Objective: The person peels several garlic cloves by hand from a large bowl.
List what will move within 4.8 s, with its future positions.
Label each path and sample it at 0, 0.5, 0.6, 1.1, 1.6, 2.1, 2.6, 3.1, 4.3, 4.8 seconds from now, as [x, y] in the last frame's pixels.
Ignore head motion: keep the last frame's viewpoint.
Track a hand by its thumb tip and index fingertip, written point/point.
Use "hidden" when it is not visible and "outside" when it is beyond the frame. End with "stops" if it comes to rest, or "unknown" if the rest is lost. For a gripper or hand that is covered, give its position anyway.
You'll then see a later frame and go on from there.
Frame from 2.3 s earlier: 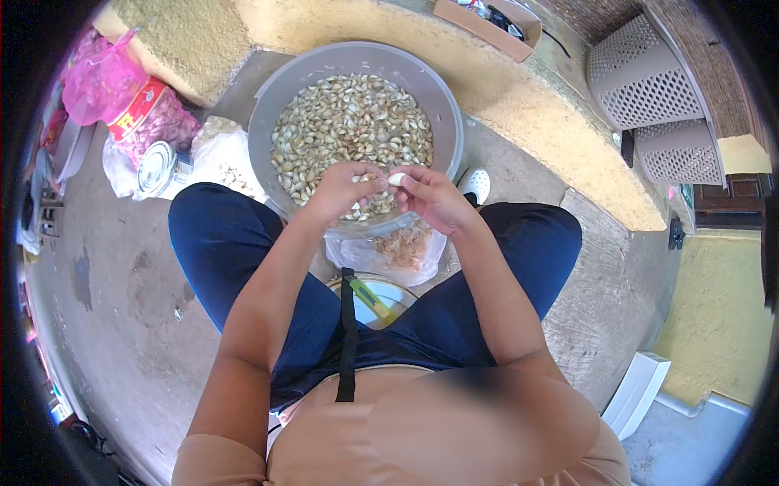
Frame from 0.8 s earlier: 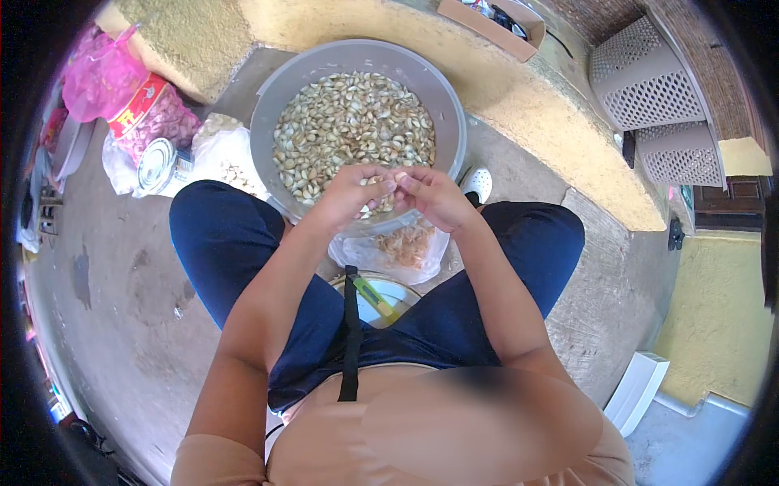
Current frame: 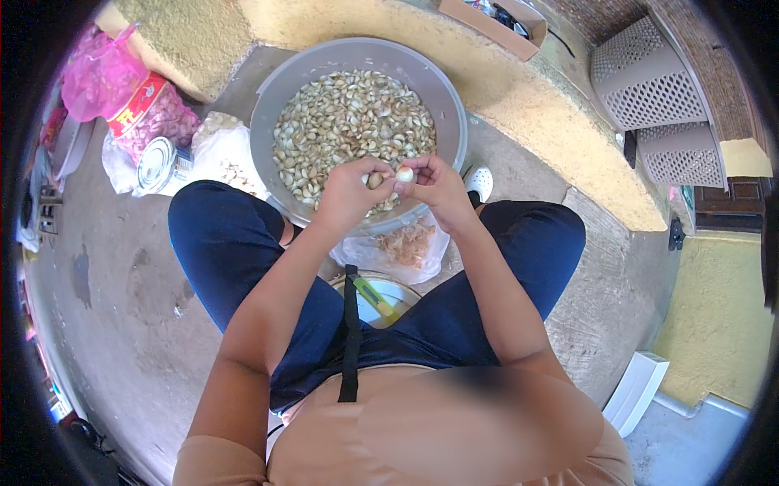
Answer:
garlic clove: [404, 175] [401, 175] [402, 176] [427, 177] [426, 188] hidden hidden hidden hidden hidden
garlic clove: hidden hidden hidden hidden hidden hidden hidden [331, 138] [397, 174] [403, 179]
handful of garlic cloves: [372, 180] [372, 179] [366, 175] [356, 197] [368, 213] [348, 190] [345, 180] [313, 168] [369, 182] [378, 190]
left hand: [394, 183]/[386, 175] [390, 183]/[387, 176] [385, 177]/[383, 174] [380, 170]/[381, 174] [389, 187]/[396, 197] [350, 169]/[371, 170] [349, 157]/[367, 154] [318, 131]/[334, 136] [396, 180]/[392, 185] [400, 191]/[397, 187]
right hand: [398, 186]/[403, 167] [398, 185]/[396, 170] [402, 182]/[396, 169] [423, 176]/[411, 167] [406, 195]/[411, 189] [419, 221]/[422, 214] [346, 206]/[348, 201] [311, 176]/[314, 173] [406, 183]/[407, 179] [409, 179]/[408, 188]

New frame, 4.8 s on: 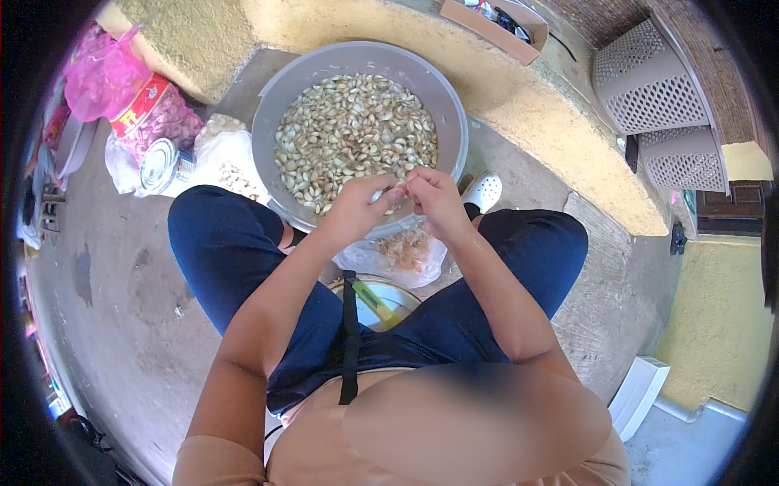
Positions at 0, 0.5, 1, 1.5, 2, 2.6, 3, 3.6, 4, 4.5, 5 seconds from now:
garlic clove: [402, 185] [403, 189] [391, 176] [390, 185] [387, 177] stops
handful of garlic cloves: [377, 196] [376, 197] [375, 199] [373, 211] [369, 203] [363, 201] [365, 192] stops
left hand: [399, 196]/[396, 193] [397, 197]/[399, 184] [391, 171]/[396, 178] [390, 182]/[394, 191] [385, 169]/[396, 174] [382, 170]/[392, 172] [392, 180]/[394, 173] [394, 183]/[394, 175] [392, 184]/[395, 175] [393, 184]/[398, 178] [390, 180]/[390, 170]
right hand: [408, 185]/[407, 194] [406, 187]/[417, 194] [403, 181]/[406, 183] [394, 193]/[398, 189] [396, 181]/[402, 169] [398, 180]/[401, 169] [404, 183]/[405, 176] [404, 184]/[406, 179] [403, 182]/[404, 178] [406, 174]/[398, 174] [405, 172]/[403, 166]

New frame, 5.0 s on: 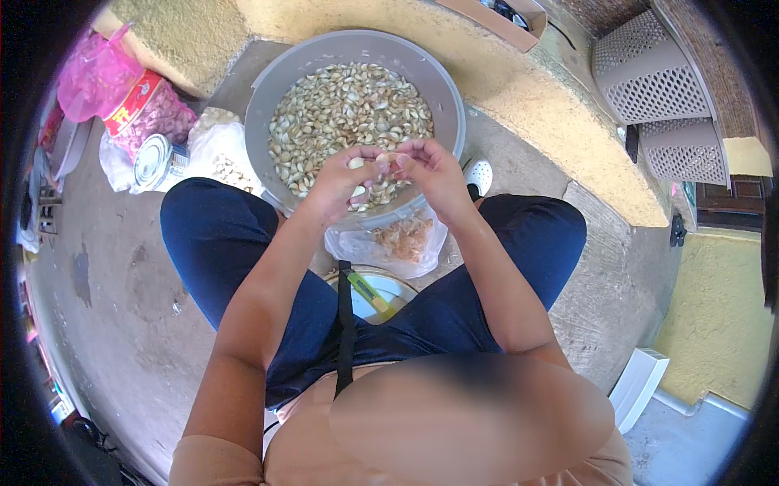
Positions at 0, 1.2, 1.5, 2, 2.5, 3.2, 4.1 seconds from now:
garlic clove: [383, 162] [384, 165] [386, 168] [372, 155] [386, 188] hidden hidden
handful of garlic cloves: [357, 176] [358, 178] [362, 173] [348, 174] [343, 176] [334, 180] [352, 177]
left hand: [383, 167]/[383, 157] [387, 171]/[388, 165] [387, 180]/[385, 170] [376, 163]/[377, 160] [378, 194]/[377, 180] [351, 152]/[361, 163] [340, 142]/[360, 145]
right hand: [398, 159]/[396, 153] [400, 158]/[397, 158] [405, 154]/[400, 155] [417, 220]/[414, 213] [384, 166]/[372, 173] [320, 181]/[319, 183] [353, 188]/[355, 167]

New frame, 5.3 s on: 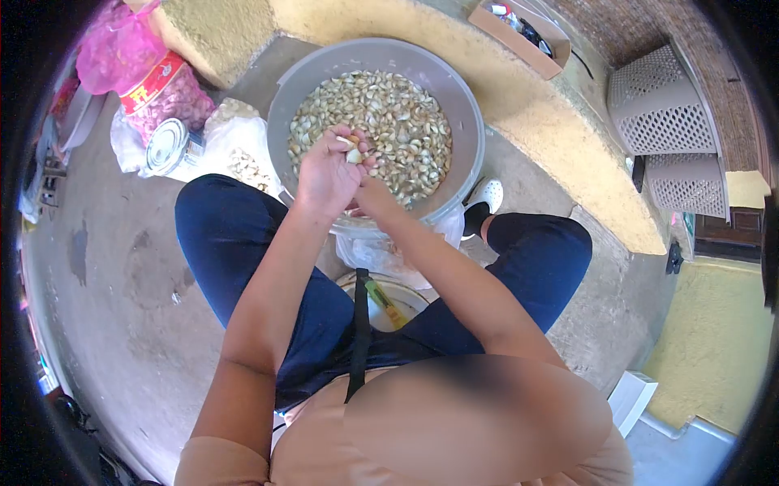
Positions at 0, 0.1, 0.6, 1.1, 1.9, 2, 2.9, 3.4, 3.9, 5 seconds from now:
garlic clove: [353, 156] [351, 154] [387, 168] [411, 169] [420, 188] [421, 184] [407, 165] [416, 170] [421, 177] [411, 179]
handful of garlic cloves: [348, 141] [346, 143] [397, 175] hidden hidden hidden hidden hidden [390, 185] hidden
left hand: [343, 144]/[344, 133] [339, 140]/[342, 133] [380, 153]/[388, 156] [410, 171]/[408, 176] [421, 192]/[420, 194] [417, 184]/[417, 190] [406, 168]/[421, 161] [416, 182]/[422, 163] [417, 190]/[415, 172] [405, 175]/[402, 173]
right hand: [343, 188]/[342, 188] [365, 181]/[362, 180] [399, 183]/[403, 167] [423, 175]/[418, 166] [431, 189]/[430, 192] [431, 186]/[430, 188] [444, 184]/[443, 184] [439, 236]/[440, 233] [423, 185]/[421, 177] [418, 190]/[416, 175]

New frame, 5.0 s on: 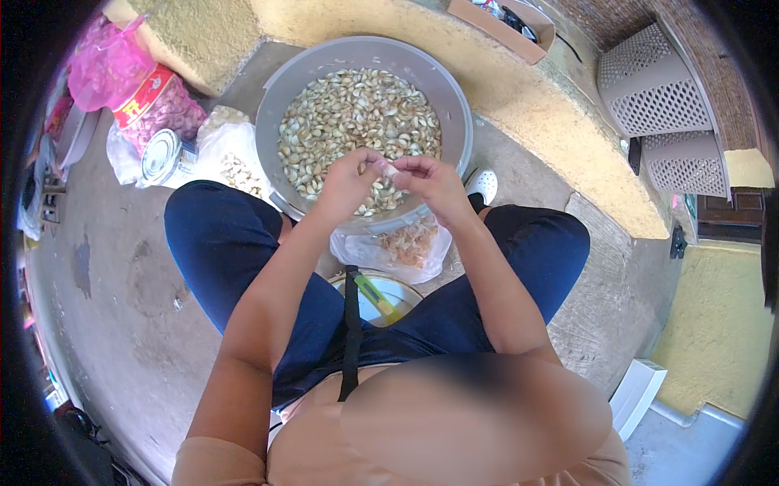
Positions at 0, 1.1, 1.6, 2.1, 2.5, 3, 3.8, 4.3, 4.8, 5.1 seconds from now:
left hand: [383, 166]/[380, 164] [390, 176]/[387, 173] [386, 174]/[382, 176] [388, 174]/[385, 171] [389, 173]/[385, 168] [395, 175]/[390, 167] [395, 181]/[389, 172] [395, 175]/[389, 172] [400, 187]/[401, 163] [396, 184]/[394, 165]
right hand: [396, 180]/[394, 166] [394, 181]/[397, 166] [393, 185]/[395, 171] [394, 183]/[395, 169] [397, 178]/[397, 164] [406, 171]/[402, 154] [410, 174]/[411, 169] [410, 171]/[411, 167] [411, 173]/[405, 175] [411, 172]/[403, 171]

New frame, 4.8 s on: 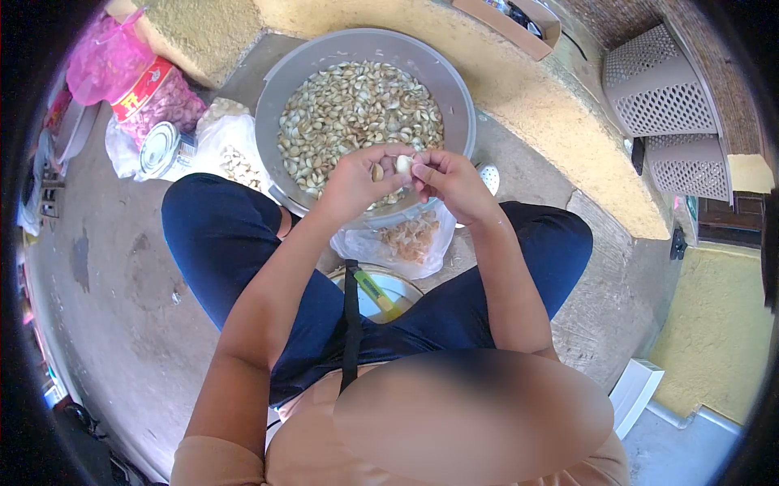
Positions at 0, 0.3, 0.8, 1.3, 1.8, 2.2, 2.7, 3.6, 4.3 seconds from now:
garlic clove: [403, 164] [398, 162] [388, 155] [393, 160] [391, 167] [393, 181] hidden hidden hidden
handful of garlic cloves: [376, 173] [373, 169] [370, 162] [371, 166] [367, 167] [364, 169] [361, 171] [342, 151] [361, 172]
garlic clove: hidden hidden hidden hidden hidden hidden [368, 163] [350, 143] [395, 161]
left hand: [402, 182]/[404, 157] [398, 179]/[396, 160] [396, 167]/[395, 152] [398, 173]/[401, 155] [396, 182]/[398, 165] [393, 188]/[393, 184] [362, 155]/[376, 149] [333, 145]/[349, 122] [364, 152]/[378, 143]
right hand: [415, 168]/[408, 170] [414, 167]/[406, 166] [434, 223]/[430, 214] [425, 231]/[429, 229] [426, 220]/[426, 215] [403, 167]/[389, 176] [403, 193]/[400, 196] [383, 155]/[381, 150] [405, 160]/[396, 154]

